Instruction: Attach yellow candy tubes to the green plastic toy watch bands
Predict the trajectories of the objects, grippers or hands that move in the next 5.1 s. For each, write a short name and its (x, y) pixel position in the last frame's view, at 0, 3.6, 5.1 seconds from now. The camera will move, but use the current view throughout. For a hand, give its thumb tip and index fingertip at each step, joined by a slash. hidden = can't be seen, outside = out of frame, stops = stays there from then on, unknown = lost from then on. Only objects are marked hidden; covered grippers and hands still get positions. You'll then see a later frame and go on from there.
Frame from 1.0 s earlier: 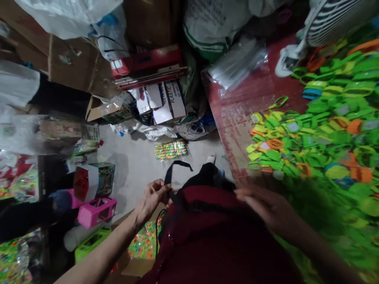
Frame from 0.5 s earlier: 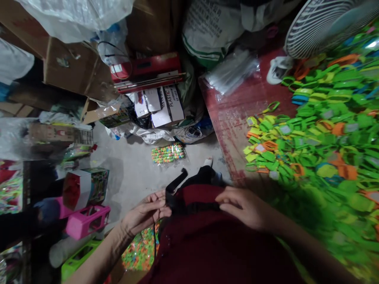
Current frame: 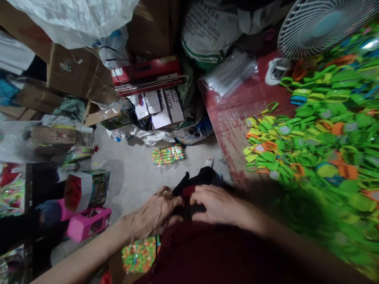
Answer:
left hand: (184, 218)/(185, 214) (189, 190)/(184, 190) (237, 225)/(230, 204)
right hand: (193, 217)/(192, 207) (255, 237)/(251, 235) (280, 196)/(271, 225)

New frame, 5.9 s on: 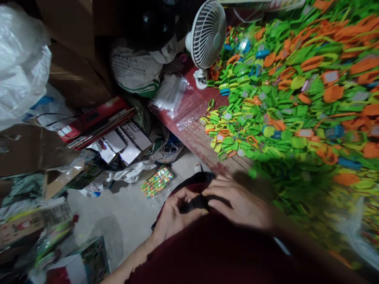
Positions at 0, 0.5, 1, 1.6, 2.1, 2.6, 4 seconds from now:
left hand: (208, 211)/(196, 206) (212, 212)/(210, 199) (216, 210)/(213, 205) (219, 209)/(218, 202) (221, 212)/(220, 215) unknown
right hand: (209, 201)/(202, 199) (211, 192)/(215, 198) (217, 195)/(222, 202) (220, 189)/(226, 196) (223, 201)/(227, 212) (224, 196)/(230, 205) (257, 179)/(254, 190)

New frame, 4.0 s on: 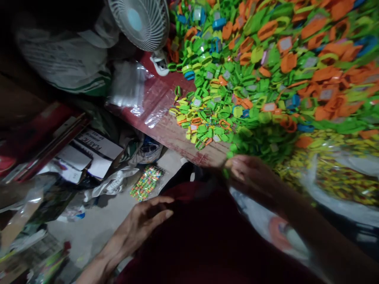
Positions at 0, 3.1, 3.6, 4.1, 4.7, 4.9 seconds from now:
left hand: (172, 212)/(173, 205) (166, 214)/(169, 198) (166, 212)/(168, 202) (171, 210)/(171, 203) (172, 211)/(170, 206) (172, 211)/(171, 207)
right hand: (229, 169)/(228, 180) (216, 173)/(214, 174) (179, 197)/(178, 202) (176, 202)/(170, 204) (176, 205)/(176, 213) (177, 203)/(177, 213)

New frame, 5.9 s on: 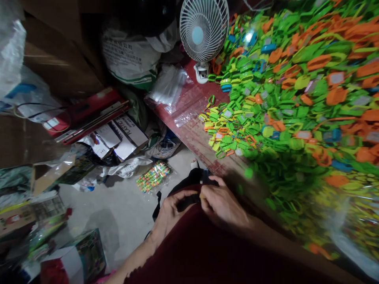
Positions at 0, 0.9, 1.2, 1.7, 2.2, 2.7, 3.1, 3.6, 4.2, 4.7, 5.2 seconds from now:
left hand: (197, 204)/(199, 196) (200, 206)/(201, 204) (198, 202)/(199, 198) (202, 203)/(203, 198) (198, 199)/(197, 199) (197, 198)/(197, 195) (200, 198)/(196, 199) (201, 198)/(200, 201) (195, 200)/(197, 203) (196, 198)/(197, 202) (195, 194)/(196, 200)
right hand: (205, 199)/(206, 207) (206, 198)/(207, 208) (208, 201)/(208, 205) (210, 200)/(212, 204) (208, 198)/(209, 201) (209, 199)/(209, 206) (198, 200)/(194, 193) (206, 202)/(200, 196) (206, 204)/(201, 206) (207, 204)/(203, 209) (207, 199)/(201, 200)

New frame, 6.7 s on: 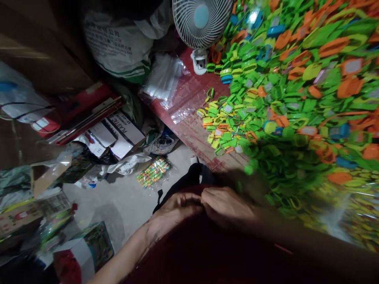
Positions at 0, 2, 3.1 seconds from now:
left hand: (206, 213)/(209, 206) (205, 204)/(220, 197) (224, 209)/(221, 209)
right hand: (204, 205)/(203, 209) (217, 206)/(218, 213) (223, 196)/(225, 199)

